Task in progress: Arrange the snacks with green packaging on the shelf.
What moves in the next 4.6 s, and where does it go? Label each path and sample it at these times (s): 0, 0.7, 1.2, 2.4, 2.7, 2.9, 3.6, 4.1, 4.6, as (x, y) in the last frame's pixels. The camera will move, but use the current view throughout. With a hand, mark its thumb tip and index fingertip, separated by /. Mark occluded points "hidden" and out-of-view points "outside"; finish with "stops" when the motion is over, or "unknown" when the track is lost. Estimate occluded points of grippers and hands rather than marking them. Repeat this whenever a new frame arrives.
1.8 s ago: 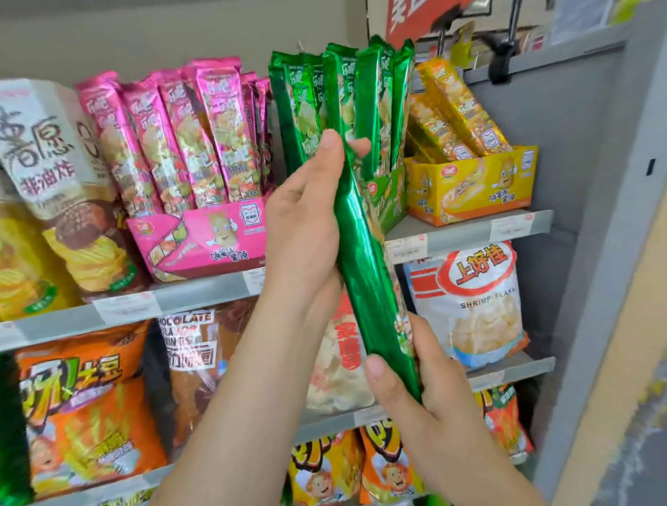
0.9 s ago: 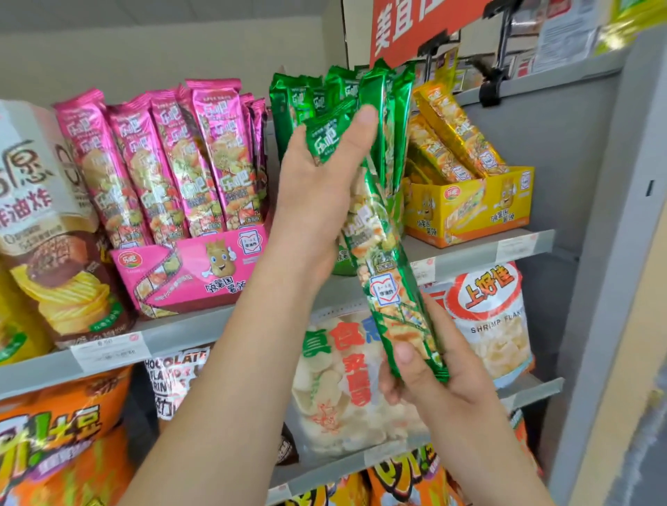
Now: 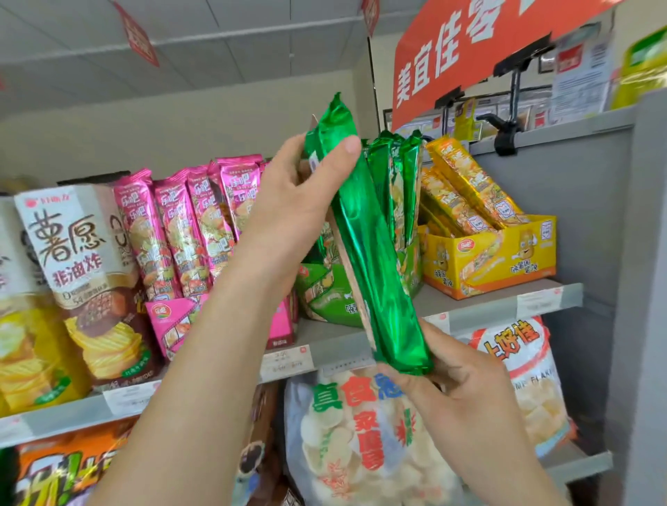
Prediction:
green snack pack: (367, 240) (350, 119) (352, 164) (382, 201) stops
green snack pack: hidden (322, 207) (322, 207) (340, 212) (333, 174) (300, 130) (320, 333) (342, 341) (345, 322)
left hand: (349, 138)/(352, 151) (318, 68)/outside (330, 109)/(351, 56) (353, 202)/(363, 148) (344, 139)/(324, 66) (302, 75)/outside (262, 233)/(271, 254) (289, 241)/(299, 235) (345, 289)/(338, 255)
right hand: (380, 373)/(378, 314) (358, 239)/(388, 193) (359, 253)/(377, 234) (369, 251)/(392, 225) (370, 253)/(395, 225) (369, 253)/(401, 218) (364, 381)/(345, 331) (358, 431)/(337, 359) (354, 386)/(359, 334)

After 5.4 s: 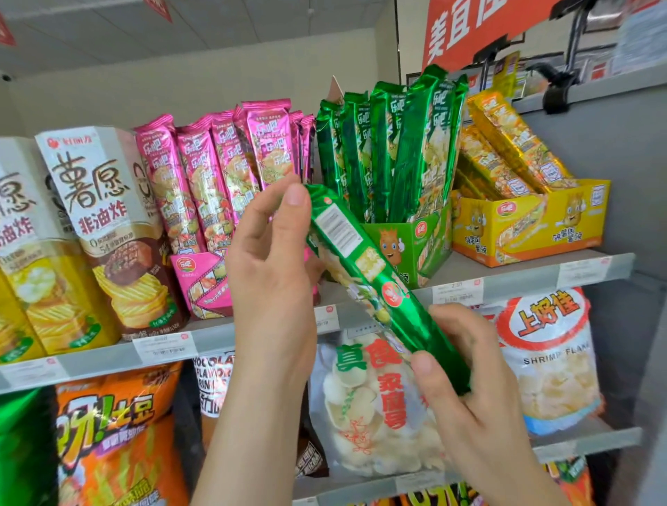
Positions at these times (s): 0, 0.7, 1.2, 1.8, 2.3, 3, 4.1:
green snack pack: (386, 290) (352, 259) (346, 240) (358, 205) (350, 112) (394, 144) (394, 144)
green snack display box: (406, 245) (406, 245) (406, 245) (406, 245) (379, 245) (387, 250) (432, 234)
left hand: (301, 188)/(310, 180) (343, 222)/(315, 191) (361, 213)/(356, 216) (344, 174)/(309, 89) (354, 76)/outside (368, 176)/(344, 126) (364, 206)/(335, 203)
right hand: (418, 353)/(426, 302) (448, 340)/(392, 312) (379, 377)/(414, 315) (386, 334)/(412, 283) (409, 230)/(412, 210) (380, 243)/(388, 228) (437, 228)/(448, 218)

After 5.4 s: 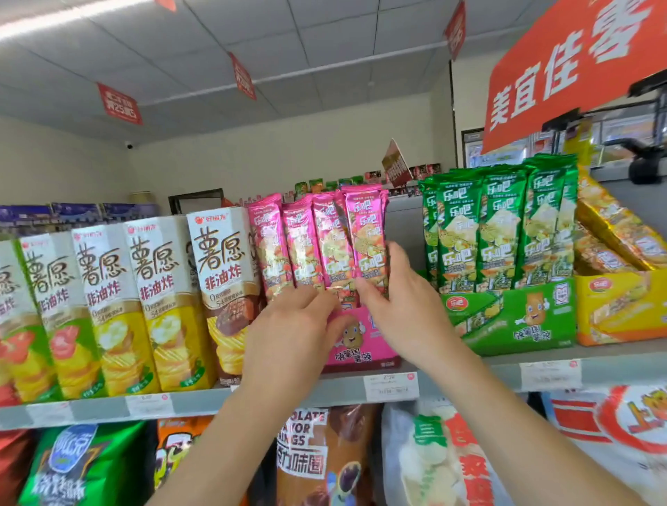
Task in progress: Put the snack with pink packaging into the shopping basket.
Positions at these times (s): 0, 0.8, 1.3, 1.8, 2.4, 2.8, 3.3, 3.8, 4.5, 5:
pink snack display box: (352, 340) (267, 358) stops
pink snack pack: (368, 242) (360, 235) (362, 236) (427, 130) (418, 360) (411, 421) (381, 397) (363, 359) (356, 352) (363, 346)
left hand: (347, 325)/(329, 318) (346, 233)/(329, 179) (359, 229)/(334, 174) (334, 211)/(343, 180) (425, 352)/(422, 310) (364, 286)/(359, 272) (319, 277)/(344, 266) (352, 315)/(330, 277) (366, 339)/(356, 318) (379, 345)/(376, 323)
right hand: (355, 274)/(376, 247) (347, 262)/(352, 235) (361, 252)/(351, 230) (425, 139)/(406, 122) (424, 330)/(406, 295) (380, 425)/(378, 337) (385, 480)/(378, 394) (419, 461)/(392, 384) (442, 449)/(434, 367) (408, 461)/(430, 387)

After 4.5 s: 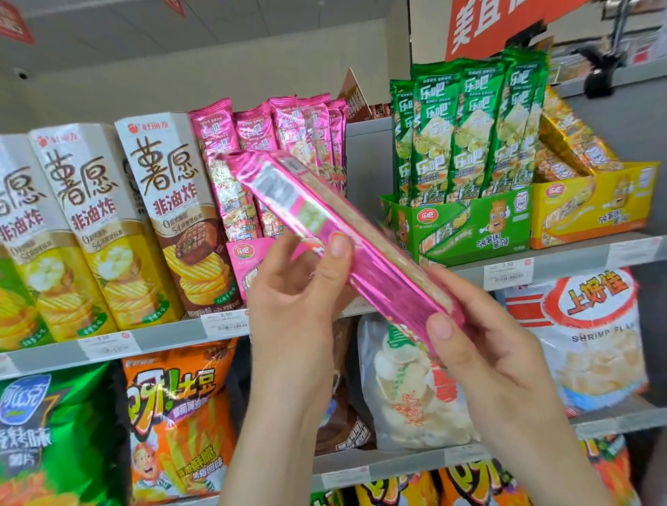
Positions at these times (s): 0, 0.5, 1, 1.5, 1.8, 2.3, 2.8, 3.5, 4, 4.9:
pink snack display box: (255, 261) (255, 261) (255, 261) (255, 261) (255, 261) (255, 261) (255, 261) (304, 263) stops
pink snack pack: (344, 250) (348, 248) (352, 230) (381, 224) (379, 227) (393, 234) (436, 226) (530, 119) (432, 33) (345, 161)
torn pink snack pack: (286, 137) (286, 137) (286, 137) (286, 137) (286, 137) (286, 137) (286, 137) (286, 137) (286, 137) (300, 132)
left hand: (352, 240)/(338, 225) (366, 244)/(357, 231) (392, 280)/(379, 236) (423, 276)/(409, 235) (413, 266)/(412, 246) (420, 257)/(414, 235) (440, 283)/(438, 226) (384, 222)/(381, 220) (319, 137)/(298, 122) (311, 125)/(307, 117)
right hand: (438, 323)/(423, 258) (398, 348)/(416, 281) (400, 329)/(398, 278) (406, 329)/(443, 268) (464, 301)/(443, 279) (481, 328)/(479, 312) (453, 213)/(445, 159) (518, 119)/(577, 17) (419, 51)/outside (344, 158)/(338, 82)

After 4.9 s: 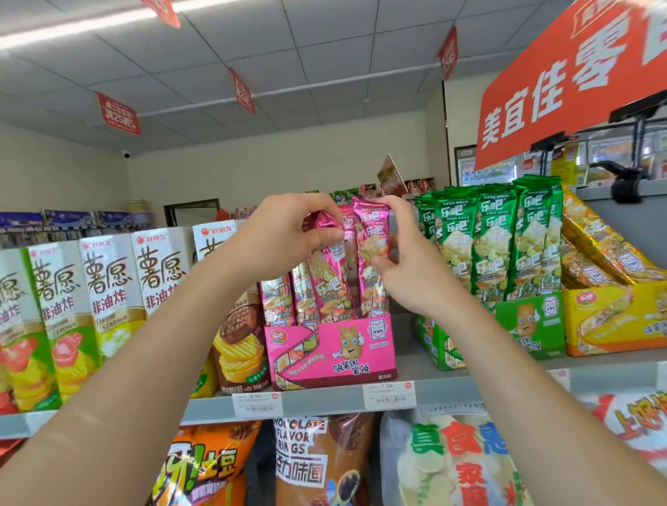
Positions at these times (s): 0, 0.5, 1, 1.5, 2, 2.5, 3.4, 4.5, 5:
torn pink snack pack: (329, 266) (333, 265) (311, 238) (270, 269) (358, 376) outside outside outside outside
left hand: (344, 232)/(341, 227) (348, 221)/(348, 216) (321, 167)/(314, 152) (226, 186)/(220, 181) (294, 284)/(296, 315) (428, 462)/(436, 466) outside outside outside
right hand: (372, 256)/(369, 198) (373, 271)/(400, 197) (367, 269)/(384, 214) (320, 326)/(321, 273) (410, 440)/(408, 381) outside unknown

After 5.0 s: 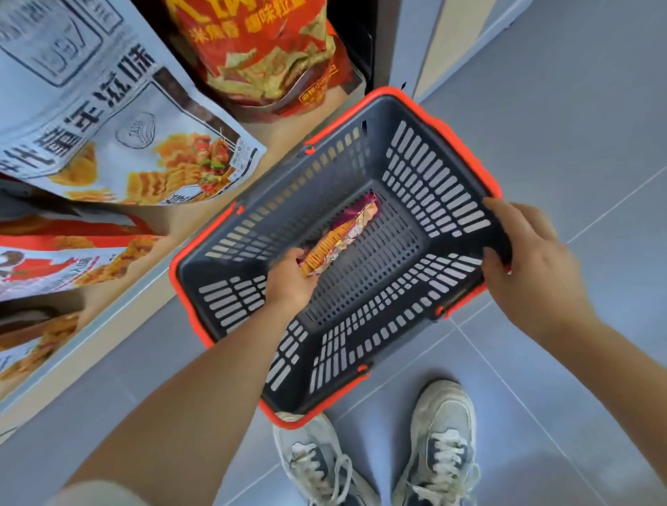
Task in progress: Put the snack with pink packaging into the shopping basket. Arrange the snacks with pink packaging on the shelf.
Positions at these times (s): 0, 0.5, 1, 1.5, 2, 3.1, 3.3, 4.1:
torn pink snack pack: (339, 236) (337, 258) (337, 258) (337, 258) hidden hidden hidden hidden
left hand: (318, 277)/(304, 258) (265, 307)/(277, 290) unknown
right hand: (492, 254)/(487, 203) (533, 272)/(510, 244) unknown

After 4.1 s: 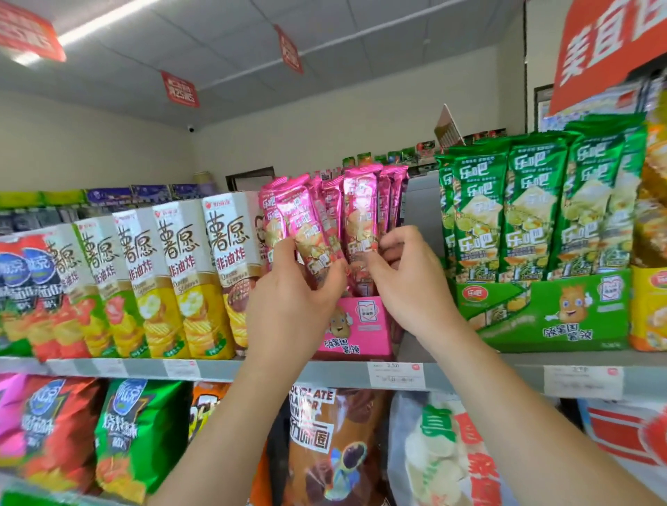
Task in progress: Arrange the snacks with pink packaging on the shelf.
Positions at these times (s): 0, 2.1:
pink snack pack: (310, 238) (305, 221)
pink snack pack: (361, 230) (354, 286)
left hand: (341, 257)/(299, 236) (365, 250)/(368, 261)
right hand: (364, 249)/(381, 241) (341, 324)/(350, 262)

